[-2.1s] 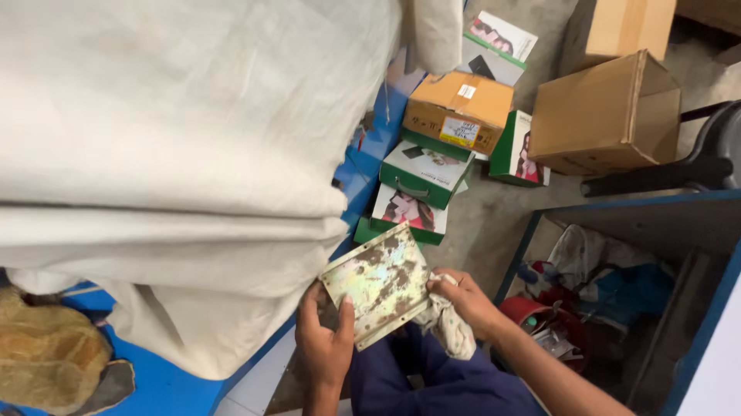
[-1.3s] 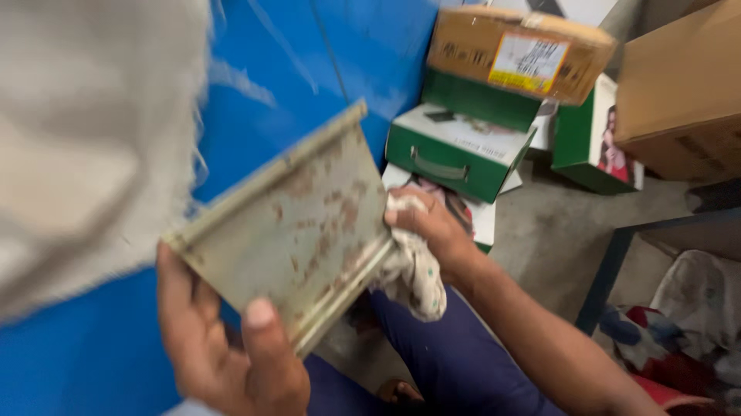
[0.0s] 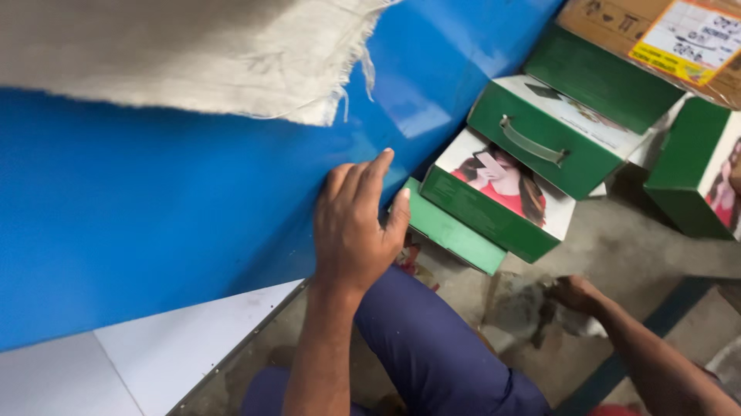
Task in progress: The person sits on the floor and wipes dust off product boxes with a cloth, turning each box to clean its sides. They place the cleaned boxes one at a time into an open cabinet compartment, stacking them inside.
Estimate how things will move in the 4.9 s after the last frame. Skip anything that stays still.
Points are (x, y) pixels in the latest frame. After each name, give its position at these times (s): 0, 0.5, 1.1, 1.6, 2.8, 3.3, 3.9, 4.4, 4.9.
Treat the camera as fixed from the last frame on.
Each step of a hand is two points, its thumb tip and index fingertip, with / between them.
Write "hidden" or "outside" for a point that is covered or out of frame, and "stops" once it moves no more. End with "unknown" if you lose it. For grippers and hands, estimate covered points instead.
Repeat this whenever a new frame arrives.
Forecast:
rusty metal plate: (515, 306) (495, 302) (495, 302) hidden hidden hidden hidden hidden hidden
white patterned rag: (581, 320) (506, 309) stops
red and yellow cloth: (415, 260) (396, 256) (590, 303) (434, 368) outside (379, 403) outside outside outside
green and white product box: (500, 194) (500, 194) (500, 189) (467, 217) (254, 334) (213, 397) (177, 375) (119, 409) (150, 354)
left hand: (405, 190)/(388, 150) (390, 194)/(383, 160) (492, 171)/(473, 186) (421, 249)/(380, 227) (324, 408)/(225, 398) outside outside outside (152, 414)/outside
right hand: (551, 297)/(551, 285) (395, 292)/(391, 275) (612, 264)/(595, 267) (464, 264)/(448, 220) outside (441, 237)/(440, 275) (319, 295)/(304, 265) (302, 366)/(286, 312) (275, 327)/(276, 334)

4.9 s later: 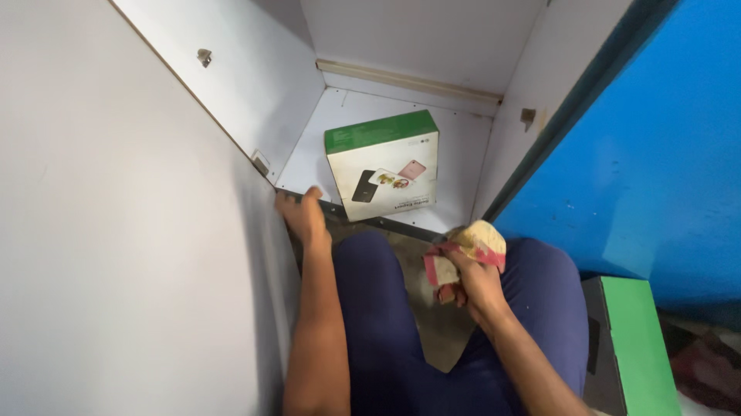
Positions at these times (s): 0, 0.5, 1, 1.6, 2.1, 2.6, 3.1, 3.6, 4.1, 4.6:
red and yellow cloth: (467, 254) (466, 274) (440, 206) (441, 222) (447, 199) (452, 179) (445, 190) (586, 277) (645, 336) outside
green and white product box: (383, 165) (383, 165) (386, 180) (401, 171) (437, 149) (444, 128) (450, 135) stops
green and white product box: (628, 347) (628, 347) (628, 347) (628, 347) (628, 347) (628, 347) (628, 347) (628, 347) (612, 327) outside
left hand: (319, 192)/(283, 188) (355, 162)/(313, 125) (426, 224)/(405, 190) (388, 173)/(351, 184) (439, 167)/(404, 173) (443, 150)/(447, 155) (431, 176)/(442, 171) (570, 269)/(581, 253) (640, 373)/(640, 360) (596, 336)/(591, 301)
right hand: (449, 247)/(438, 251) (452, 267)/(439, 282) (427, 173)/(397, 193) (458, 180)/(425, 195) (461, 174)/(448, 176) (462, 160)/(455, 157) (433, 193)/(433, 192) (562, 302)/(577, 274) (615, 364)/(672, 348) outside

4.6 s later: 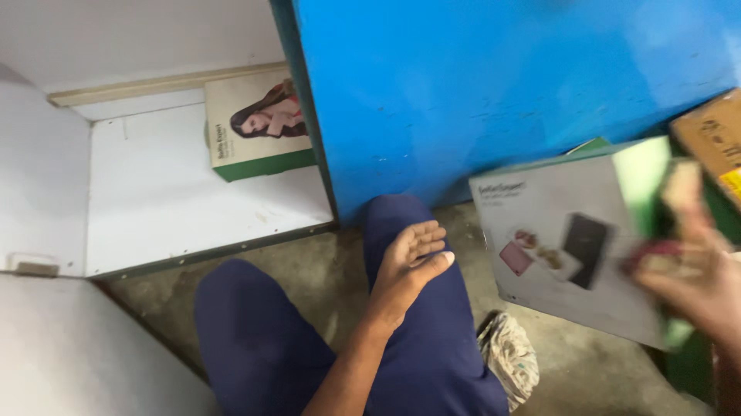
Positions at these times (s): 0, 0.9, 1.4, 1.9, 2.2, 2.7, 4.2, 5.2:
red and yellow cloth: (677, 220) (407, 224) (171, 118) (35, 402) (98, 226) (153, 137) (291, 267) (295, 253)
green and white product box: (579, 240) (250, 305) (226, 319) (91, 261) (173, 265) (165, 302) outside (63, 189)
left hand: (446, 258)/(435, 225) (182, 377)/(157, 323) (198, 374)/(146, 353) (204, 350)/(54, 376) (239, 333)/(147, 337) (235, 370)/(95, 392) (55, 376)/(67, 310) (134, 315)/(50, 325)
right hand: (623, 270)/(643, 237) (370, 292)/(358, 265) (202, 196)/(179, 167) (120, 408)/(66, 347) (134, 263)/(141, 247) (173, 143)/(200, 155) (269, 287)/(261, 279) (207, 297)/(215, 266)

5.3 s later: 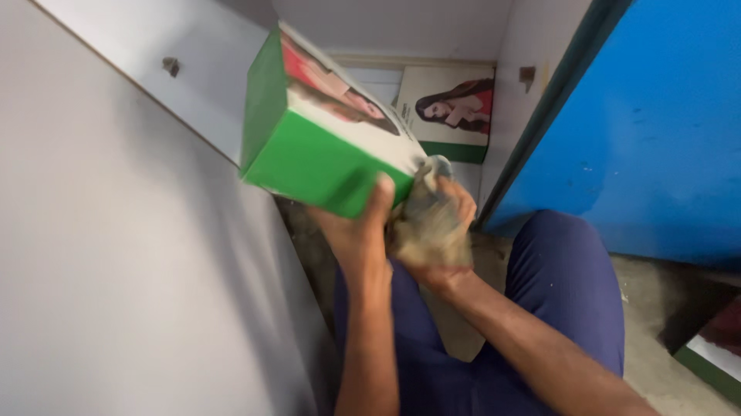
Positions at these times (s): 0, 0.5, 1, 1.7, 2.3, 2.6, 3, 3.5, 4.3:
red and yellow cloth: (431, 220) (393, 250) (391, 204) (418, 243) (455, 189) (456, 189) (459, 188) (491, 209) outside
green and white product box: (324, 127) (347, 168) (360, 189) (327, 159) (415, 125) (437, 109) (451, 82) (457, 91) (457, 91)
left hand: (374, 188)/(306, 178) (327, 212)/(293, 199) (325, 225)/(282, 195) (306, 225)/(274, 209) (404, 159)/(370, 173) (430, 125)/(388, 149) (455, 107)/(457, 111) (462, 179)/(479, 181) (657, 299)/(666, 293)
right hand: (388, 225)/(389, 196) (371, 268)/(371, 250) (376, 228)/(370, 210) (392, 238)/(391, 224) (456, 167)/(443, 167) (465, 170)/(456, 166) (459, 173)/(454, 169) (488, 186)/(476, 190) outside

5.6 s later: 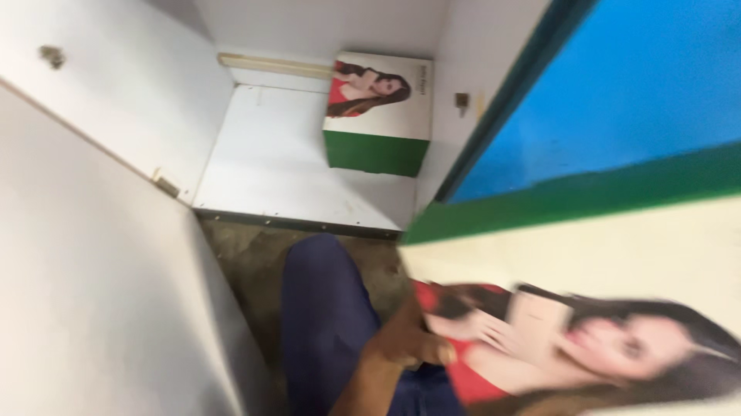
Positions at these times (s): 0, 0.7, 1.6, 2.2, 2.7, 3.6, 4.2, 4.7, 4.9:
red and yellow cloth: hidden (330, 172) (256, 273) (367, 103) (398, 196) (379, 191) (309, 267) (327, 168) (263, 283)
green and white product box: (579, 295) (356, 271) (331, 193) (269, 251) (228, 230) (251, 212) (225, 160) (247, 187) (251, 184)
left hand: (451, 354)/(474, 287) (301, 323)/(261, 287) (327, 323)/(224, 282) (245, 363)/(177, 319) (184, 351)/(207, 307) (195, 269)/(192, 241) (205, 240)/(239, 210) (250, 249)/(189, 247) (238, 243)/(165, 244)
right hand: (607, 375)/(605, 347) (326, 195)/(318, 168) (300, 277)/(266, 247) (380, 95)/(360, 102) (383, 192)/(377, 198) (361, 206)/(357, 196) (281, 295)/(280, 281) (313, 204)/(312, 179) (282, 325)/(273, 265)

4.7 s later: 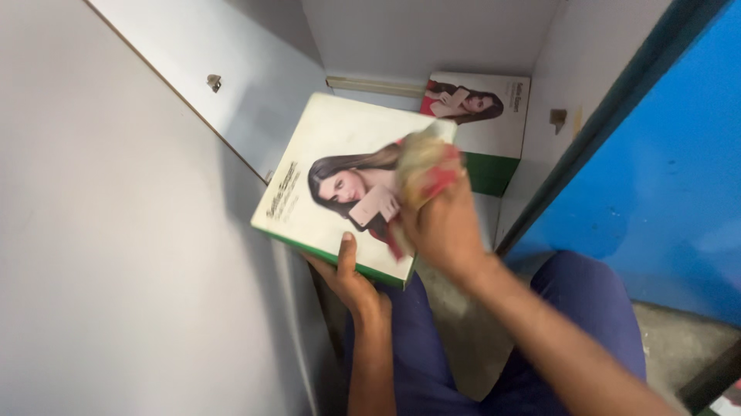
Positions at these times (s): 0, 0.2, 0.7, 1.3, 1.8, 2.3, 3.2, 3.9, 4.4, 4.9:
red and yellow cloth: (424, 173) (359, 269) (378, 246) (473, 142) (533, 58) (555, 48) (460, 51) (423, 77) (427, 100) (428, 207)
green and white product box: (486, 185) (486, 185) (486, 185) (459, 180) (449, 179) (453, 192) (434, 245) (435, 245) (437, 247) (425, 244)
green and white product box: (477, 118) (477, 118) (477, 118) (477, 118) (439, 157) (434, 158) (432, 180) (428, 181) (432, 181) (440, 164)
green and white product box: (353, 187) (356, 185) (384, 172) (353, 125) (402, 69) (436, 63) (427, 70) (439, 90) (444, 82) (444, 82)
left hand: (350, 239)/(303, 233) (341, 234)/(286, 228) (347, 216)/(334, 211) (348, 218)/(363, 210) (450, 163)/(418, 157) (413, 196)/(398, 186) (409, 229)/(397, 208) (411, 210)/(395, 204) (410, 210)/(394, 207) (389, 195)/(361, 203)
right hand: (408, 205)/(409, 183) (371, 309)/(369, 254) (395, 262)/(373, 223) (413, 165)/(441, 136) (454, 122)/(487, 71) (468, 97)/(494, 79) (437, 84)/(442, 61) (434, 108)/(439, 57) (430, 119)/(446, 84) (442, 223)/(443, 196)

